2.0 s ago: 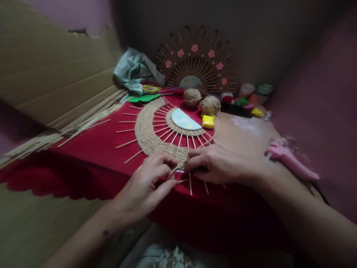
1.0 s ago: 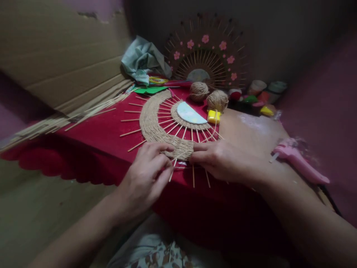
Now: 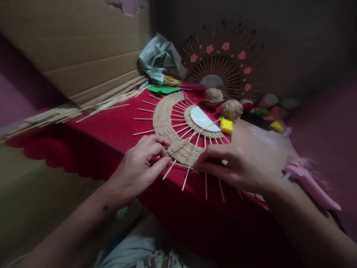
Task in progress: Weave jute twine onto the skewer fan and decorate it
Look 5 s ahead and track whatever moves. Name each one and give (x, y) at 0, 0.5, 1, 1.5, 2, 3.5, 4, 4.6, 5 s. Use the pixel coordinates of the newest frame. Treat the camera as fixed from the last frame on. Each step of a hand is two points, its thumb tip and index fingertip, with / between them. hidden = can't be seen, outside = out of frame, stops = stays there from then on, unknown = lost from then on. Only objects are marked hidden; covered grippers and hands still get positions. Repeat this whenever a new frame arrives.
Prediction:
woven jute and skewer fan: (187, 137) (186, 137) (185, 136) (185, 135) (184, 134) (186, 125) (187, 133) (184, 132) (182, 129)
ball of jute twine: (231, 109) (231, 109) (231, 109) (231, 109) (231, 109) (231, 109) (226, 100) (213, 95) (218, 94)
strand of jute twine: (172, 150) (166, 156) (164, 167) (164, 138) (148, 133) (166, 126) (189, 120) (184, 117) (184, 118)
left hand: (169, 157)/(168, 162) (163, 163)/(162, 168) (157, 178)/(159, 183) (160, 146)/(161, 151) (142, 138)/(143, 144) (154, 133)/(152, 137) (154, 132)/(153, 139) (152, 133)/(153, 140) (150, 135)/(152, 141)
right hand: (204, 165)/(199, 169) (177, 164)/(172, 164) (181, 163)/(175, 165) (181, 164)/(173, 164) (180, 164)/(172, 168) (169, 137)/(168, 141) (221, 104)/(227, 91) (206, 96)/(205, 98) (212, 85)/(214, 91)

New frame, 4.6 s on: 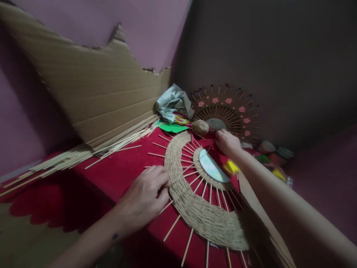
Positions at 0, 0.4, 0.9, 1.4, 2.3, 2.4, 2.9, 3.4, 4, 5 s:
woven jute and skewer fan: (200, 188) (198, 184) (198, 181) (201, 188) (206, 180) (206, 180) (204, 179) (206, 183) (205, 180) (207, 183)
strand of jute twine: (195, 162) (195, 163) (211, 150) (203, 168) (158, 159) (156, 159) (151, 158) (163, 165) (157, 153) (153, 155)
left hand: (166, 185)/(166, 193) (164, 188)/(166, 195) (165, 187)/(168, 194) (164, 183)/(164, 189) (148, 164)/(148, 167) (146, 166)/(147, 168) (143, 163)/(145, 162) (157, 168)/(161, 170) (151, 160)/(152, 160) (142, 163)/(141, 166)
right hand: (214, 140)/(213, 140) (220, 131)/(220, 135) (252, 101)/(255, 101) unknown

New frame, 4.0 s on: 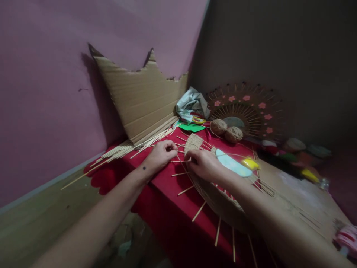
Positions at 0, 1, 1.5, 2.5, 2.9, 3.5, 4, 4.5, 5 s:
woven jute and skewer fan: (223, 171) (226, 174) (224, 176) (224, 179) (225, 179) (227, 181) (226, 182) (221, 187) (225, 190)
strand of jute twine: (181, 147) (177, 149) (181, 152) (179, 150) (177, 153) (176, 154) (181, 155) (187, 166) (190, 168)
left hand: (176, 153)/(177, 153) (169, 155)/(168, 157) (175, 157)/(177, 157) (174, 156)/(177, 156) (170, 157)/(173, 156) (167, 158)/(168, 159) (174, 157)/(178, 158) (175, 158)/(179, 159) (176, 160)/(180, 161)
right hand: (192, 164)/(187, 164) (189, 160)/(188, 160) (186, 171)/(185, 170) (190, 164)/(182, 164) (182, 165)/(181, 165) (185, 164)/(183, 163) (179, 171)/(178, 169) (220, 182)/(222, 181) (240, 183)/(234, 177)

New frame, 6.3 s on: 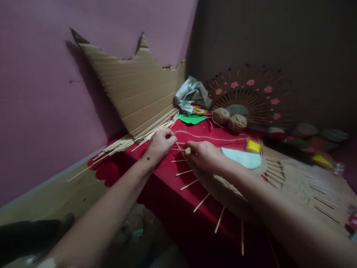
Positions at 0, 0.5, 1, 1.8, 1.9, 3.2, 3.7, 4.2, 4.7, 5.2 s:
strand of jute twine: (184, 133) (181, 137) (178, 141) (192, 135) (193, 131) (186, 131) (182, 129) (183, 134) (187, 130) (196, 125)
right hand: (190, 153)/(184, 150) (185, 149)/(185, 149) (186, 148)/(185, 148) (187, 151)/(184, 152) (187, 151)/(183, 152) (188, 142)/(182, 139) (188, 140)/(183, 141) (188, 141)/(184, 142) (183, 146)/(182, 147) (191, 132)/(188, 136)

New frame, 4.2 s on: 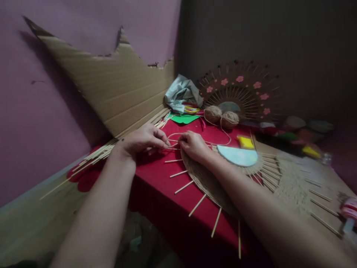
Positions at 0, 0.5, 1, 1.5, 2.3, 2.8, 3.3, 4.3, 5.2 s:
woven jute and skewer fan: (240, 175) (238, 176) (238, 177) (228, 177) (232, 178) (232, 179) (232, 178) (231, 178) (237, 179)
ball of jute twine: (229, 120) (229, 120) (229, 120) (229, 120) (229, 120) (200, 118) (177, 117) (235, 120) (252, 131)
strand of jute twine: (174, 135) (178, 130) (187, 125) (194, 129) (237, 112) (276, 61) (217, 140) (210, 151) (192, 146)
left hand: (168, 148)/(168, 149) (177, 146)/(180, 146) (179, 145)/(180, 142) (181, 144)/(181, 145) (180, 144)/(180, 145) (180, 143)/(180, 145) (180, 144)/(180, 146) (180, 144)/(180, 146) (178, 146)/(181, 146)
right hand: (181, 142)/(177, 144) (175, 148)/(174, 149) (182, 133)/(180, 137) (217, 99)/(209, 104) (324, 57)/(313, 55) unknown

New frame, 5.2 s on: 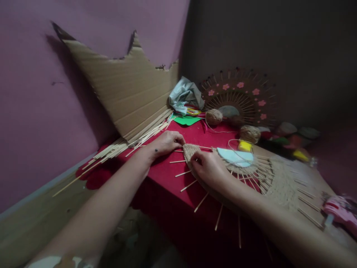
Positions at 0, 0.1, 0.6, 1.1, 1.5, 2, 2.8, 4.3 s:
woven jute and skewer fan: (237, 179) (238, 179) (238, 179) (237, 177) (237, 178) (238, 179) (243, 179) (240, 186)
strand of jute twine: (195, 147) (195, 147) (183, 154) (178, 154) (175, 156) (178, 154) (197, 175) (184, 195)
left hand: (182, 147)/(184, 146) (181, 145)/(185, 143) (179, 160)/(181, 162) (171, 161)/(175, 165) (166, 164)/(170, 168) (171, 162)/(173, 166) (186, 168)/(192, 166) (177, 186)/(185, 199)
right hand: (194, 161)/(191, 163) (194, 162)/(191, 165) (187, 163)/(183, 166) (183, 161)/(178, 165) (179, 160)/(176, 161) (183, 162)/(182, 164) (205, 184)/(205, 188) (197, 214)/(191, 213)

